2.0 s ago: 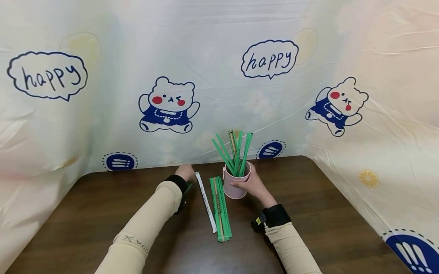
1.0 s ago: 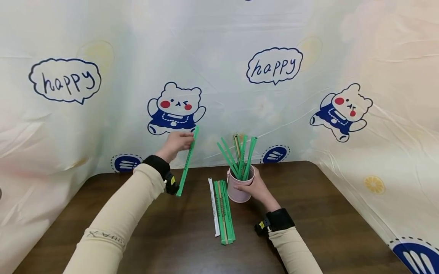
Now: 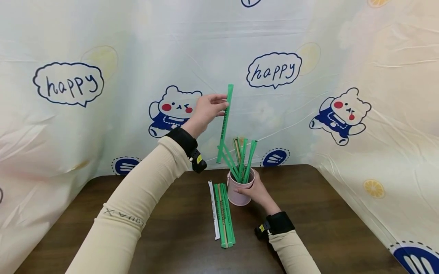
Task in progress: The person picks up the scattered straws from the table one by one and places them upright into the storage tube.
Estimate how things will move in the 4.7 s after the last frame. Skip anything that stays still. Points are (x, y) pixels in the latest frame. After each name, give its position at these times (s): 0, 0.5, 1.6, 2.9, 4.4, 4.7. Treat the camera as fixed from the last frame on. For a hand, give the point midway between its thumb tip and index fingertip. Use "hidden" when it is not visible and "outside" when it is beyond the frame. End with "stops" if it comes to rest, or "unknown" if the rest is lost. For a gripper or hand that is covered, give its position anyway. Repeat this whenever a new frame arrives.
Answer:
green wrapped straw: (225, 123) (239, 136) (245, 161) hidden hidden hidden
white wrapped straw: (214, 210) (214, 210) (214, 210) (214, 210) (202, 206) (201, 197)
left hand: (221, 101) (234, 113) (242, 151) (203, 175) (200, 186) (195, 173)

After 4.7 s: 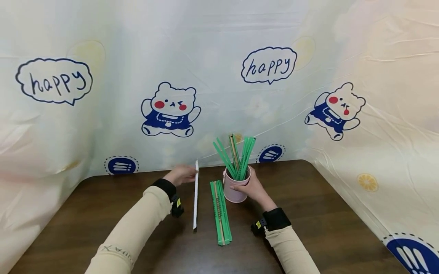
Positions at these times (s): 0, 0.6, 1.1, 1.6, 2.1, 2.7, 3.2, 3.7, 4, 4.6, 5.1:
white wrapped straw: (196, 196) (202, 138) (216, 129) (233, 135) (239, 152) (238, 160) (248, 158) stops
green wrapped straw: (215, 213) (215, 213) (215, 213) (215, 213) (215, 213) (215, 213) (215, 213) (215, 213) (215, 213) (214, 210) (202, 211)
left hand: (191, 172) (193, 115) (210, 106) (228, 117) (234, 136) (232, 152) (219, 146) (205, 170) (204, 181) (202, 189) (201, 190)

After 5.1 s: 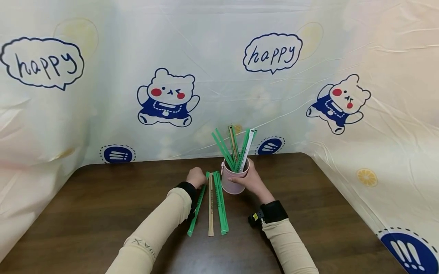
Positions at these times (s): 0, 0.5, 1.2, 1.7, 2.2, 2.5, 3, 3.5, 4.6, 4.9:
green wrapped straw: (199, 205) (197, 199) (182, 149) (191, 127) (208, 117) (221, 118) (232, 133) (238, 146) (238, 152) (238, 152)
left hand: (198, 182) (194, 176) (178, 126) (185, 105) (201, 93) (214, 96) (226, 111) (233, 130) (231, 144) (230, 142)

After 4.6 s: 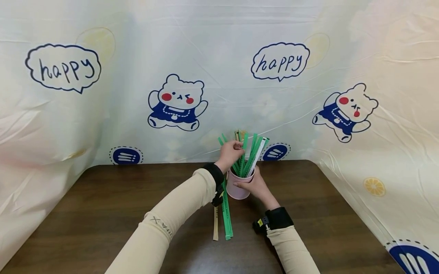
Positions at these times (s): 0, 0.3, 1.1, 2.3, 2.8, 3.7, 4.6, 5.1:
brown paper-wrapped straw: (216, 212) (216, 212) (216, 212) (218, 207) (208, 207) (204, 184) (205, 138) (228, 131)
left hand: (238, 148) (237, 146) (217, 150) (209, 183) (209, 183) (198, 155) (198, 106) (219, 98)

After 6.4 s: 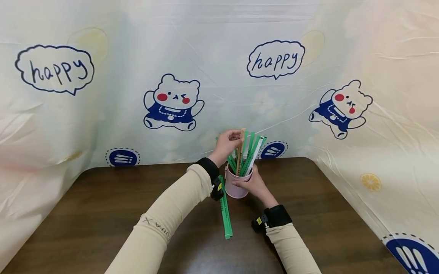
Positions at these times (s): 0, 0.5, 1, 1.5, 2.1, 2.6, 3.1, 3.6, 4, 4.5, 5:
green wrapped straw: (224, 208) (224, 208) (224, 208) (224, 208) (224, 208) (224, 208) (224, 206) (215, 207) (207, 206) (203, 202) (201, 163)
left hand: (237, 136) (239, 140) (239, 141) (231, 134) (213, 168) (210, 179) (211, 185) (210, 185) (209, 184) (203, 178) (192, 138)

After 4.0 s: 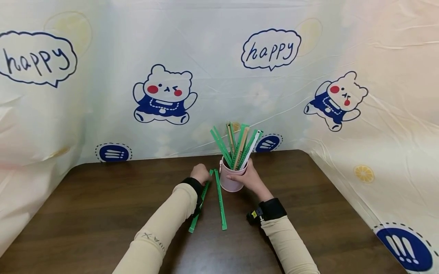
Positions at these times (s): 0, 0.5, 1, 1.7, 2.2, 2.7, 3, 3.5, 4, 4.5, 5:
green wrapped straw: (201, 202) (197, 197) (194, 159) (222, 130) (232, 145) (235, 148) (234, 148) hidden hidden hidden hidden
green wrapped straw: (221, 199) (221, 199) (221, 199) (221, 199) (221, 199) (221, 199) (221, 199) (221, 199) (221, 199) (220, 202) (208, 201)
left hand: (203, 180) (197, 173) (185, 132) (213, 109) (226, 128) (230, 134) (228, 136) (224, 157) (207, 178) stops

